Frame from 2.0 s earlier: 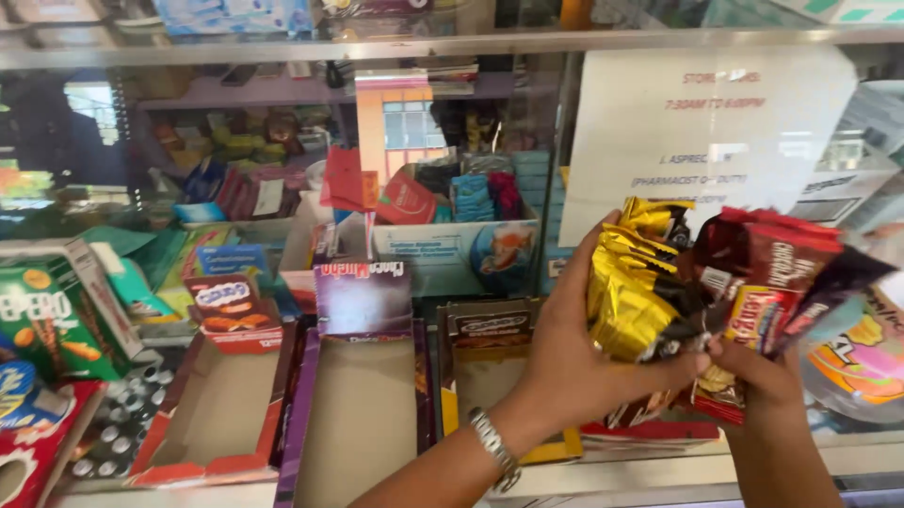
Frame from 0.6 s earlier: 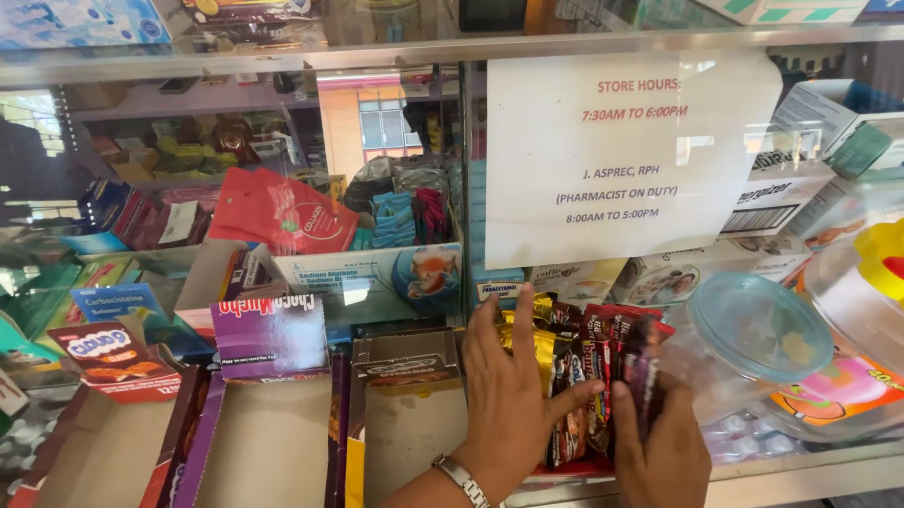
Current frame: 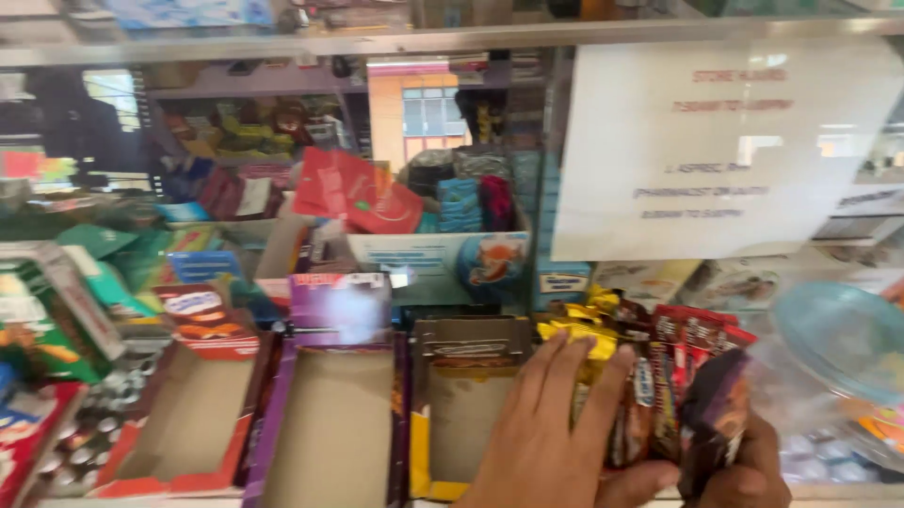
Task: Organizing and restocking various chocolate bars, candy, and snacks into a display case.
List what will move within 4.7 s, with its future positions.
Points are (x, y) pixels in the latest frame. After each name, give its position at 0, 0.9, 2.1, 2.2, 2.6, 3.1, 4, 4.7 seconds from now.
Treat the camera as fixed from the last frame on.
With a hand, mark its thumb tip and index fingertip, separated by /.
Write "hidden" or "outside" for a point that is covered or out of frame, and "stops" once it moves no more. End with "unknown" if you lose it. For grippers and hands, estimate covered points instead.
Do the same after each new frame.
bunch of assorted chocolate bars: (643, 374) (603, 378) stops
purple Choco Mucho bar: (713, 416) (320, 372) (290, 335) (308, 357) stops
brown Cloud 9 bar: (638, 402) (638, 402) (638, 402) (638, 402) (638, 402) (638, 402) (631, 422) (424, 463)
left hand: (664, 472)/(611, 350) (291, 461)/(284, 415) (303, 448)/(275, 403) (314, 451)/(294, 408) (519, 472)/(517, 434) (570, 425)/(554, 369) (618, 443)/(614, 418) outside/(327, 480)
right hand: (719, 450)/(722, 403) (355, 384)/(344, 358) (329, 353)/(330, 336) (307, 391)/(313, 362) (634, 415)/(659, 402) (591, 437)/(620, 425) (691, 437)/(675, 418) (509, 452)/(500, 417)

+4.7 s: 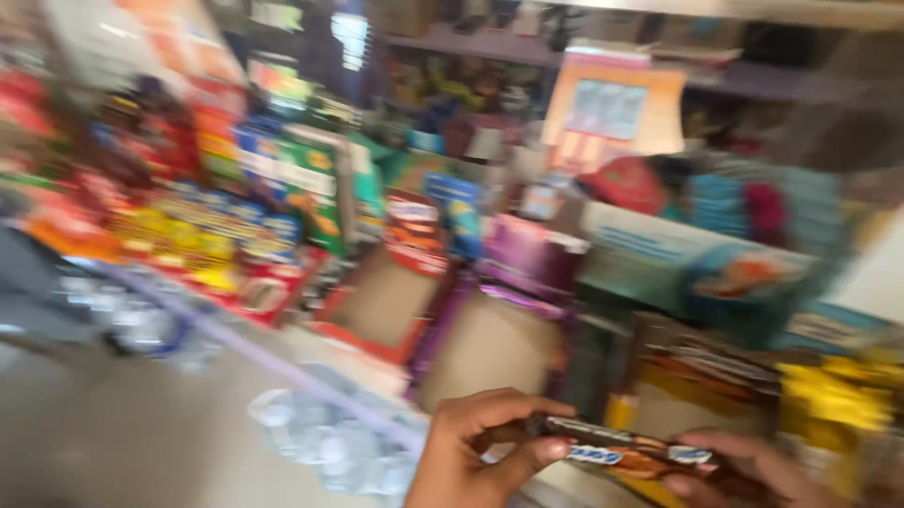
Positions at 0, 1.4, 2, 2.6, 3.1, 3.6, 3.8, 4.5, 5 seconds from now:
brown Cloud 9 bar: (621, 449) (399, 271) hidden hidden (399, 281) stops
brown and yellow Cloud 9 Overload display box: (692, 402) (692, 402) (692, 402) (692, 402) (692, 402) (716, 439) (689, 461) stops
red and brown Cloud 9 display box: (388, 296) (380, 318) (366, 307) (379, 306) (390, 306) stops
left hand: (565, 447)/(562, 418) (365, 269)/(359, 240) (390, 277)/(367, 214) unknown
right hand: (693, 483)/(692, 443) (437, 283)/(445, 278) (403, 285)/(420, 272) outside outside outside outside outside outside/(785, 439)

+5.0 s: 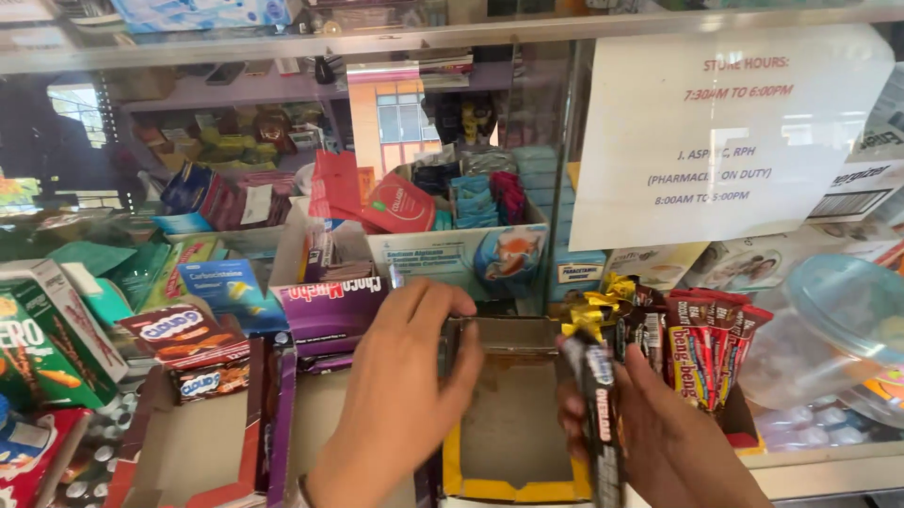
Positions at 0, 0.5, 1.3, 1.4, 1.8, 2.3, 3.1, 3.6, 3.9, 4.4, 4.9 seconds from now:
gold and black Cloud 9 Overload bar: (599, 416) (549, 392) (492, 382) (488, 355) (470, 355) (473, 348) stops
gold and black Cloud 9 Overload bar: hidden hidden hidden hidden hidden hidden (595, 363) (506, 383) (484, 391) (484, 358) hidden
brown and yellow Cloud 9 Overload display box: (511, 412) (511, 418) (513, 414) (512, 414) (516, 421) (494, 401) stops
left hand: (470, 337)/(461, 309) (491, 355)/(477, 321) (466, 316)/(452, 280) (464, 320)/(455, 277) (459, 323)/(458, 296) (455, 329)/(415, 320) (606, 393)/(577, 337) (513, 410)/(516, 399) (492, 407)/(482, 378) (463, 380)/(460, 365) (527, 392)/(511, 375)
right hand: (634, 354)/(570, 357) (561, 385)/(563, 358) (517, 394)/(506, 368) (510, 375)/(508, 351) (505, 352)/(497, 343) (607, 344)/(609, 313) (611, 364)/(620, 338) (549, 351)/(562, 307) (500, 393)/(478, 353) (503, 374)/(487, 356) (622, 339)/(623, 322)

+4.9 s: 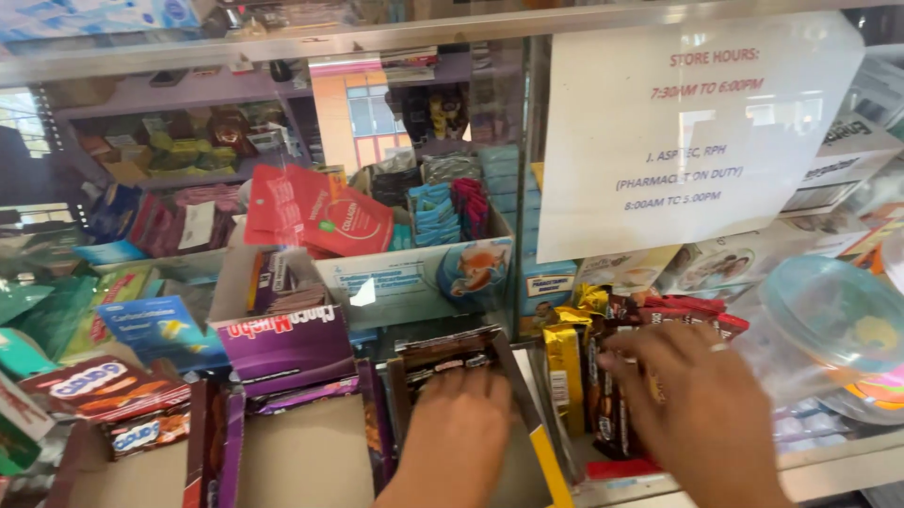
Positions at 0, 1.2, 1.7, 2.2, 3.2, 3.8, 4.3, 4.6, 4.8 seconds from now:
brown Cloud 9 bar: (610, 402) (331, 403) (181, 409) (229, 406) (204, 405) (220, 451) (220, 451) (244, 444) (223, 435)
red and brown Cloud 9 display box: (130, 470) (130, 470) outside outside (135, 505) outside (184, 500) (195, 498) (185, 507)
left hand: (511, 420)/(493, 401) outside/(214, 454) outside outside/(41, 505) outside/(46, 503) outside/(162, 492) outside/(173, 420) (166, 507)/(190, 424) outside/(158, 437)
right hand: (609, 366)/(609, 345) (323, 414)/(317, 360) (128, 456)/(102, 434) (193, 450)/(186, 409) (169, 415)/(151, 400) outside/(227, 456) (572, 455)/(578, 413) (250, 505)/(252, 473) (215, 440)/(221, 431)

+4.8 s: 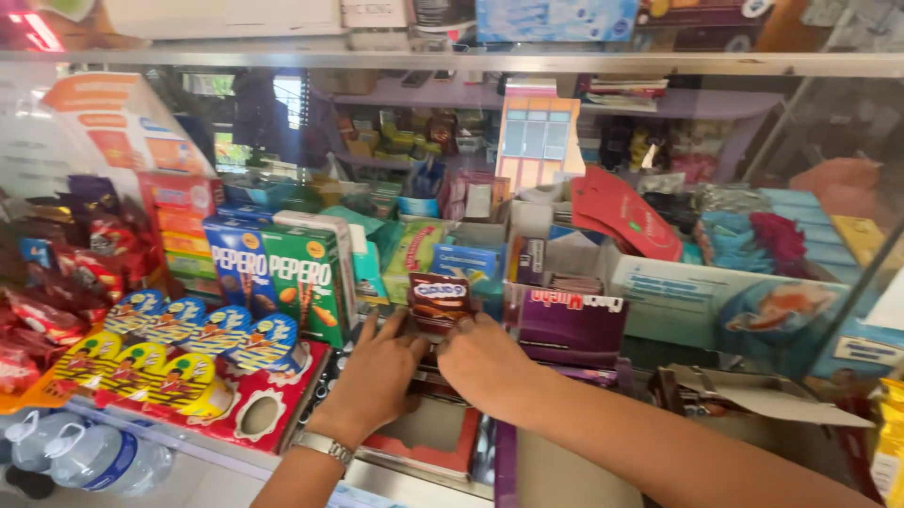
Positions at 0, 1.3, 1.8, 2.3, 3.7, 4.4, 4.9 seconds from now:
brown Cloud 9 bar: (431, 370) (433, 340) (439, 331) (454, 353) stops
brown Cloud 9 bar: hidden hidden hidden hidden (864, 455) (756, 461) (439, 398)
brown Cloud 9 bar: hidden hidden hidden hidden outside outside (686, 415)
left hand: (411, 402)/(424, 346) (409, 342)/(416, 334) (411, 340)/(412, 323) (443, 369)/(443, 328) (865, 473)/(849, 459) (773, 496)/(715, 420) (454, 417)/(380, 369)
right hand: (461, 366)/(464, 361) (459, 355)/(462, 354) (463, 355)/(466, 359) (515, 410)/(519, 346) outside outside unknown

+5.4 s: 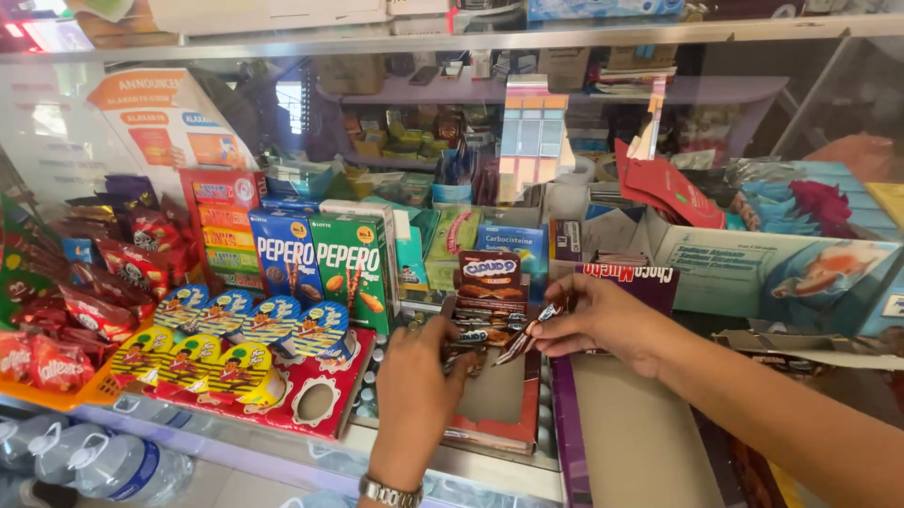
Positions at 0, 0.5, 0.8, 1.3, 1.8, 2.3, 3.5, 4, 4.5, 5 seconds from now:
brown Cloud 9 bar: (463, 358) (507, 352) (519, 346) hidden hidden hidden hidden hidden hidden (518, 339)
brown Cloud 9 bar: (531, 332) (560, 314) (589, 302) (507, 345) (487, 352) (483, 350) (477, 339) (478, 332) (499, 349) (516, 351)
left hand: (463, 356)/(449, 332) (481, 345)/(483, 337) (485, 337)/(493, 332) (475, 325)/(474, 301) (462, 341)/(465, 306) (462, 342)/(466, 310) (460, 345)/(469, 305) (466, 350)/(485, 314) (481, 352)/(493, 308) (521, 375)/(528, 310)
right hand: (543, 326)/(547, 301) (581, 328)/(585, 309) (599, 298)/(597, 279) (509, 347)/(495, 328) (500, 351)/(486, 332) (505, 356)/(492, 335) (506, 347)/(499, 334) (499, 348)/(490, 318) (536, 365)/(530, 346) outside

